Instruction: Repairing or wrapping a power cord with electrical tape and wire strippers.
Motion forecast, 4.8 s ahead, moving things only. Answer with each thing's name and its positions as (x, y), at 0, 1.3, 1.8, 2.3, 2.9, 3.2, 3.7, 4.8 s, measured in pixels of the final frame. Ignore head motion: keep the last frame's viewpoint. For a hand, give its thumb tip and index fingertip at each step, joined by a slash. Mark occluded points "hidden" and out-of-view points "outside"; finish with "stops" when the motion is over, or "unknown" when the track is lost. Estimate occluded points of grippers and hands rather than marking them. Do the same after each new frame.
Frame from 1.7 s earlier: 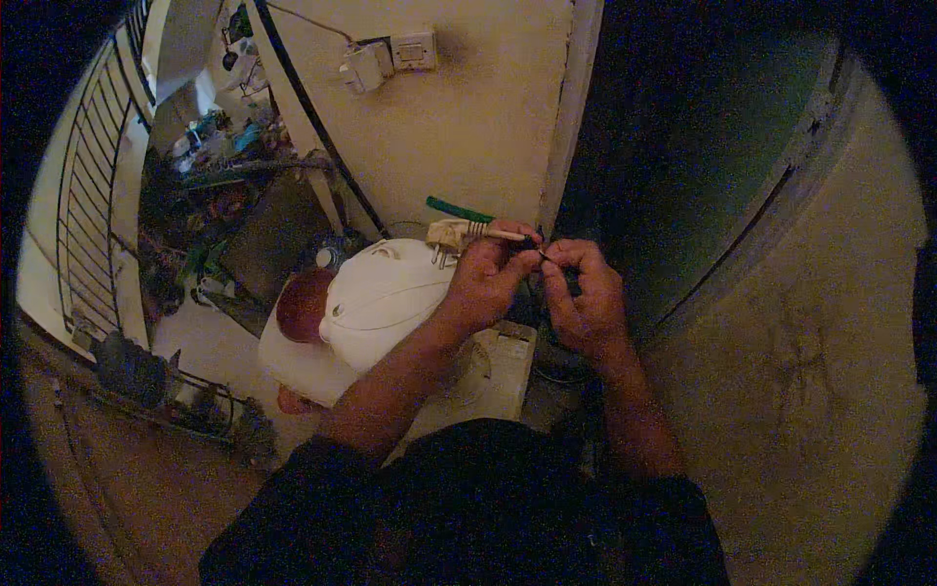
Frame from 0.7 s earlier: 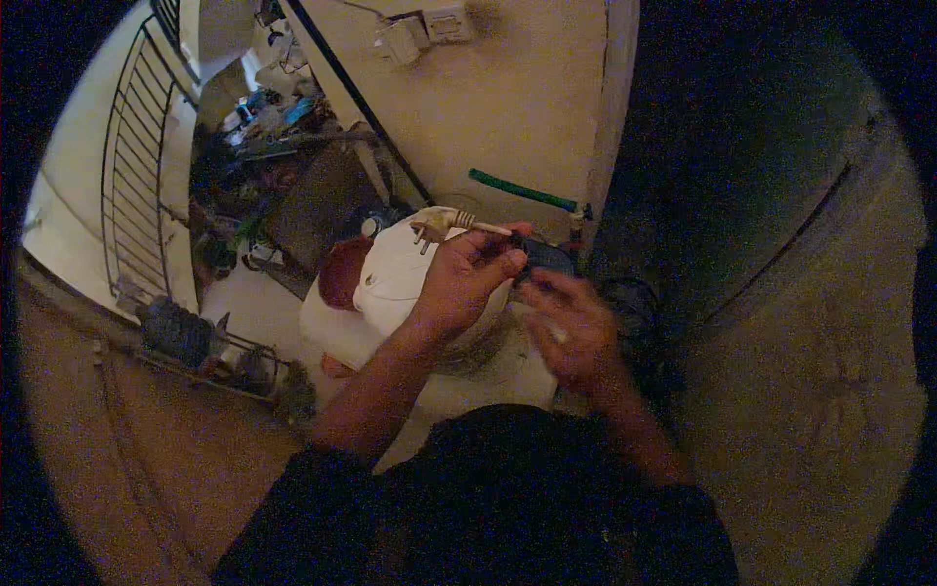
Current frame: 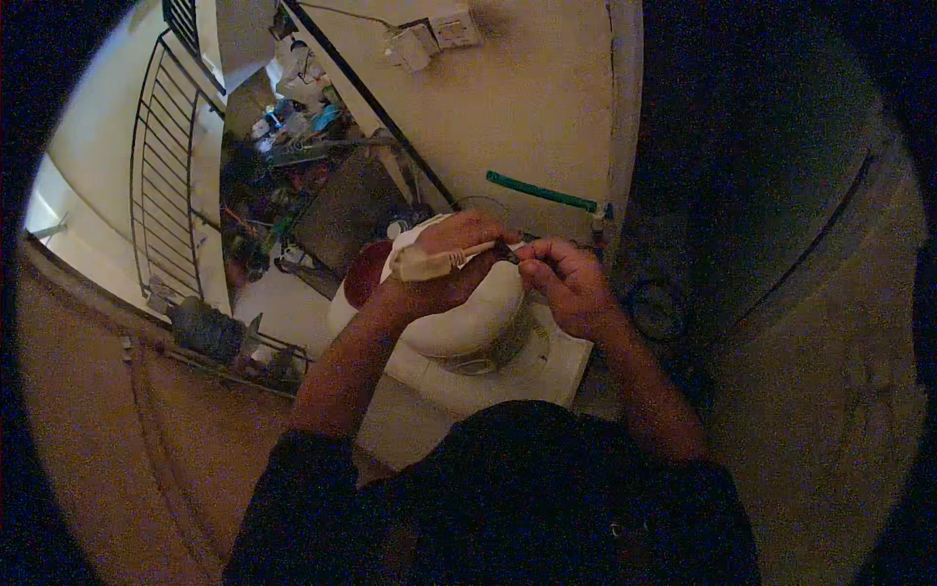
cream power cord with plug: (425, 264) (430, 264) (428, 264) (412, 241) (432, 220) (424, 236) (398, 221) (415, 207)
strip of black electrical tape: (509, 253) (505, 248) (510, 246) (513, 265) (514, 271) (508, 264) (470, 274) (485, 240)
left hand: (494, 255)/(513, 240) (499, 256)/(502, 246) (500, 245)/(501, 235) (500, 261)/(497, 245) (507, 263)/(512, 246) (500, 250)/(530, 231) (467, 220)/(497, 210) (468, 266)/(487, 232)
right hand: (526, 265)/(521, 262) (515, 250)/(520, 247) (522, 253)/(529, 249) (527, 280)/(531, 270) (522, 308)/(526, 303) (512, 309)/(513, 302) (475, 333)/(467, 291) (491, 260)/(477, 223)

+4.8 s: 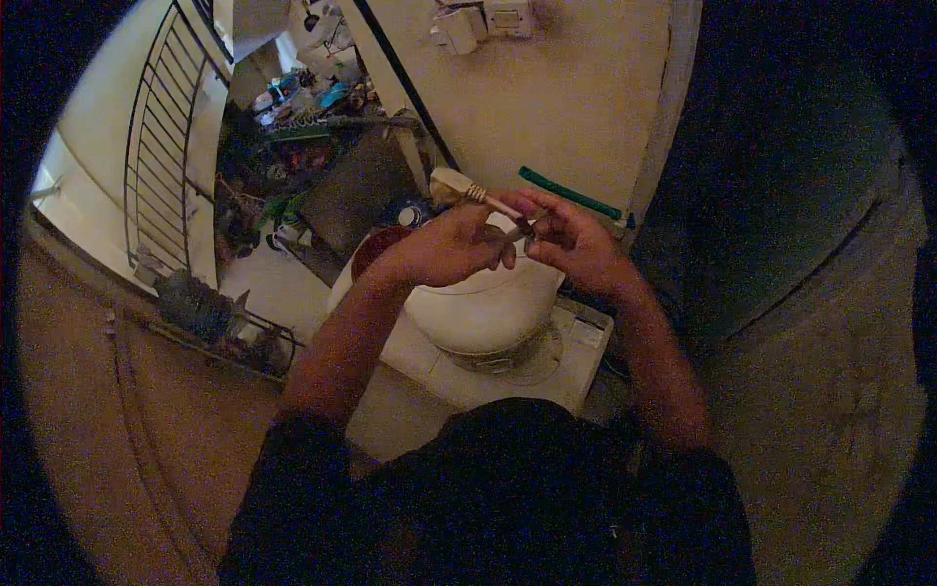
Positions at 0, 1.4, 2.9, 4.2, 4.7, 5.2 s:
cream power cord with plug: (455, 186) (420, 223) (440, 194) (464, 219) (461, 251) (429, 238)
strip of black electrical tape: (524, 229) (516, 194) (548, 200) (549, 229) (502, 255) (474, 266)
left hand: (505, 252)/(525, 220) (498, 214)/(502, 205) (527, 204)/(517, 194) (541, 215)/(544, 203) (525, 224)/(529, 203) (482, 229)/(514, 211)
right hand: (530, 248)/(516, 211) (510, 206)/(521, 174) (567, 214)/(602, 180) (570, 263)/(608, 245) (498, 302)/(499, 301) (464, 315)/(461, 301)

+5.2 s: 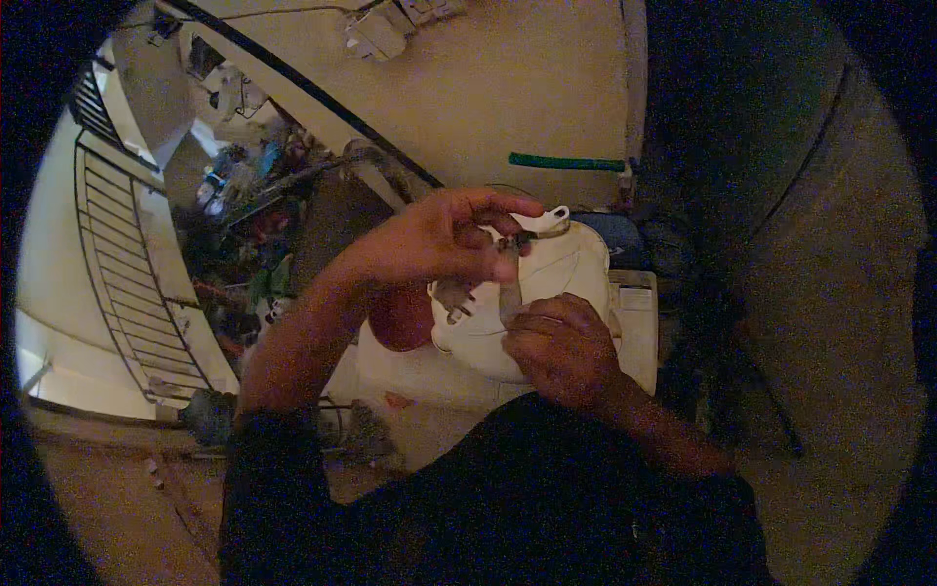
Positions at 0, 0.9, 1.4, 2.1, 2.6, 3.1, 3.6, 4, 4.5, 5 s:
cream power cord with plug: (454, 293) (545, 225) (540, 263) (523, 223) (512, 200) (504, 193) (520, 200) (486, 212) (484, 210) (505, 235)
strip of black electrical tape: (509, 297) (528, 270) (523, 282) (506, 276) (499, 246) (507, 194) (517, 183) (498, 173) (512, 154) (570, 256)
left hand: (512, 262)/(534, 224) (525, 238)/(528, 211) (551, 270)/(546, 248) (529, 256)/(541, 232) (495, 211)/(491, 191) (503, 208)/(491, 186) (522, 214)/(512, 195) (508, 218)/(476, 207) (517, 210)/(490, 206) (515, 245)/(508, 231)
right hand: (518, 352)/(512, 343) (572, 195)/(553, 197) (510, 279)/(489, 290) (502, 241)/(468, 257) (520, 213)/(511, 169) (487, 233)/(471, 207) (496, 208)/(493, 175) (521, 207)/(502, 154) (515, 155)/(507, 92) (577, 276)/(581, 222)

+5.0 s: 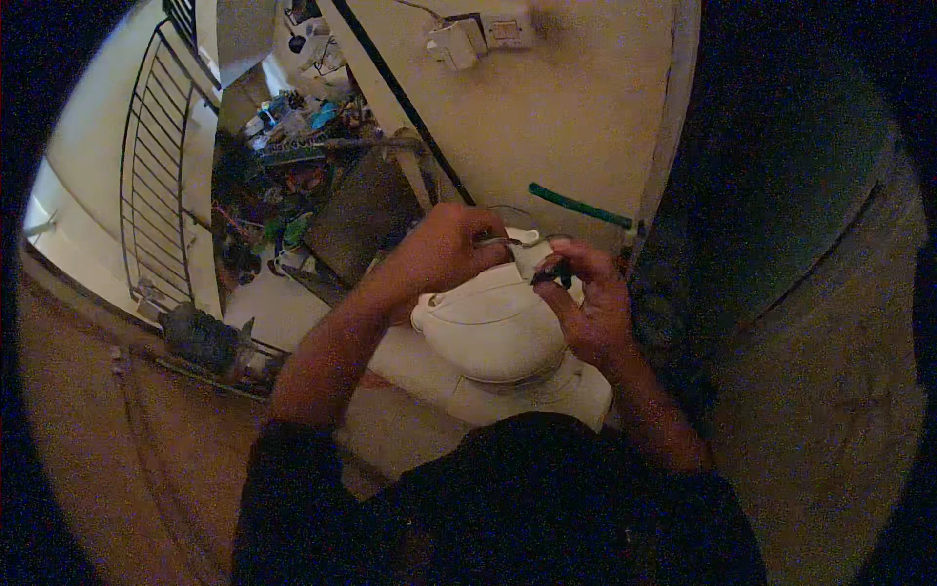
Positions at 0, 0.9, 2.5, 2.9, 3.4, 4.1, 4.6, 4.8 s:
cream power cord with plug: (495, 242) (431, 304) (486, 296) (494, 305) (484, 298) (432, 327) (441, 320) (439, 304)
strip of black electrical tape: (539, 271) (478, 307) (486, 334) (498, 342) (495, 330) (491, 332) (491, 333) (500, 301)
left hand: (500, 252)/(499, 240) (488, 281)/(474, 288) (490, 311)/(464, 312) (491, 311)/(477, 317) (484, 299)/(471, 312) (483, 293)/(471, 302) (492, 283)/(481, 290) (484, 267)/(479, 274)
right hand: (541, 290)/(554, 245) (489, 345)/(475, 339) (508, 366)/(494, 357) (521, 364)/(515, 362) (521, 370)/(508, 361) (508, 389)/(488, 376) (508, 427)/(513, 403) (531, 428)/(536, 408)

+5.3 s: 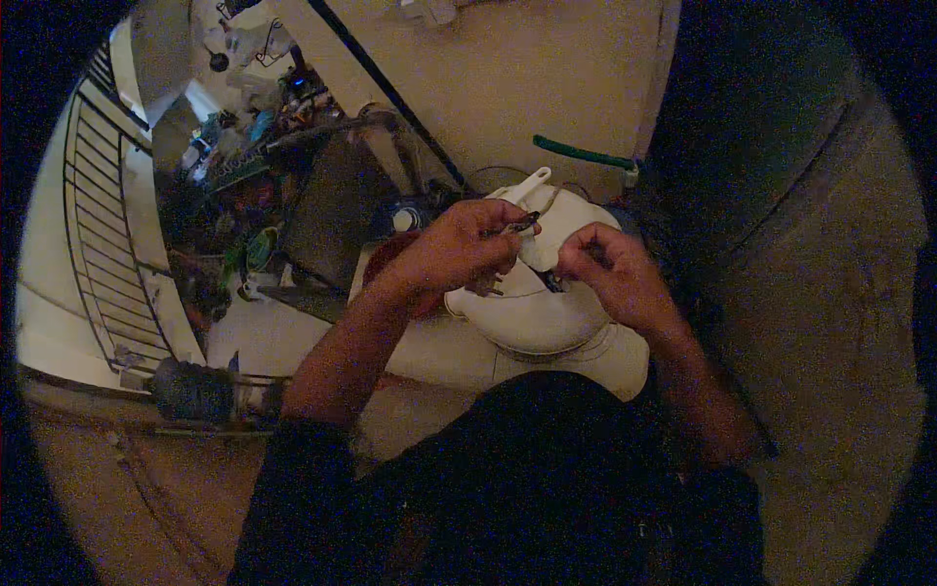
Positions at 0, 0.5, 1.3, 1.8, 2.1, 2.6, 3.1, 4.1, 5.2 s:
cream power cord with plug: (485, 283) (517, 248) (520, 242) (539, 253) (526, 251) (501, 243) (486, 244) (501, 241) (489, 316)
strip of black electrical tape: (543, 275) (539, 278) (555, 239) (558, 253) (502, 203) (501, 194) (504, 178) (556, 186) (554, 297)
left hand: (525, 244)/(529, 238) (529, 266)/(547, 230) (534, 248)/(525, 229) (539, 259)/(551, 233) (514, 253)/(520, 242) (508, 254)/(500, 241) (510, 238)/(490, 230) (528, 233)/(515, 238) (526, 282)/(521, 252)
right hand: (565, 261)/(565, 257) (551, 259)/(526, 201) (567, 258)/(546, 232) (525, 247)/(498, 254) (511, 214)/(473, 203) (501, 170)/(480, 138) (511, 150)/(492, 108) (584, 153)/(601, 106) (606, 354)/(601, 328)

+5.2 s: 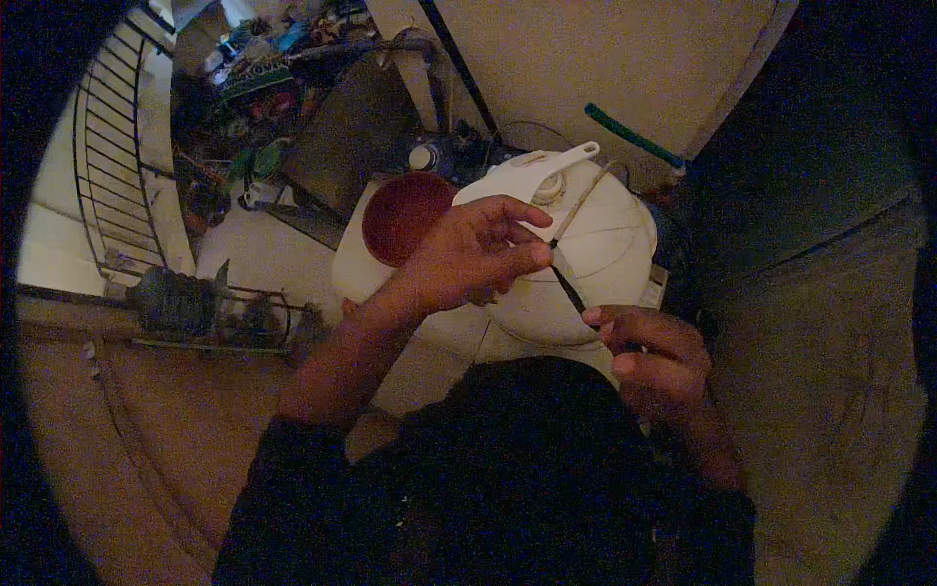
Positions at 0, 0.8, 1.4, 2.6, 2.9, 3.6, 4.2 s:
cream power cord with plug: (490, 290) (483, 326) (502, 323) (484, 339) (487, 331) (493, 344) (499, 344)
strip of black electrical tape: (571, 293) (556, 327) (568, 311) (584, 311) (605, 322) (607, 326) (615, 323)
left hand: (542, 263)/(543, 226) (534, 255)/(544, 255) (536, 249)/(545, 250) (571, 273)/(575, 247) (590, 315)/(593, 303) (601, 303)/(589, 301) (598, 300)/(585, 298)
right hand: (611, 374)/(614, 344) (587, 427)/(561, 418) (623, 464)/(611, 450) (610, 340)/(622, 336) (621, 341)/(631, 335) (629, 370)/(630, 350) (636, 350)/(638, 351)

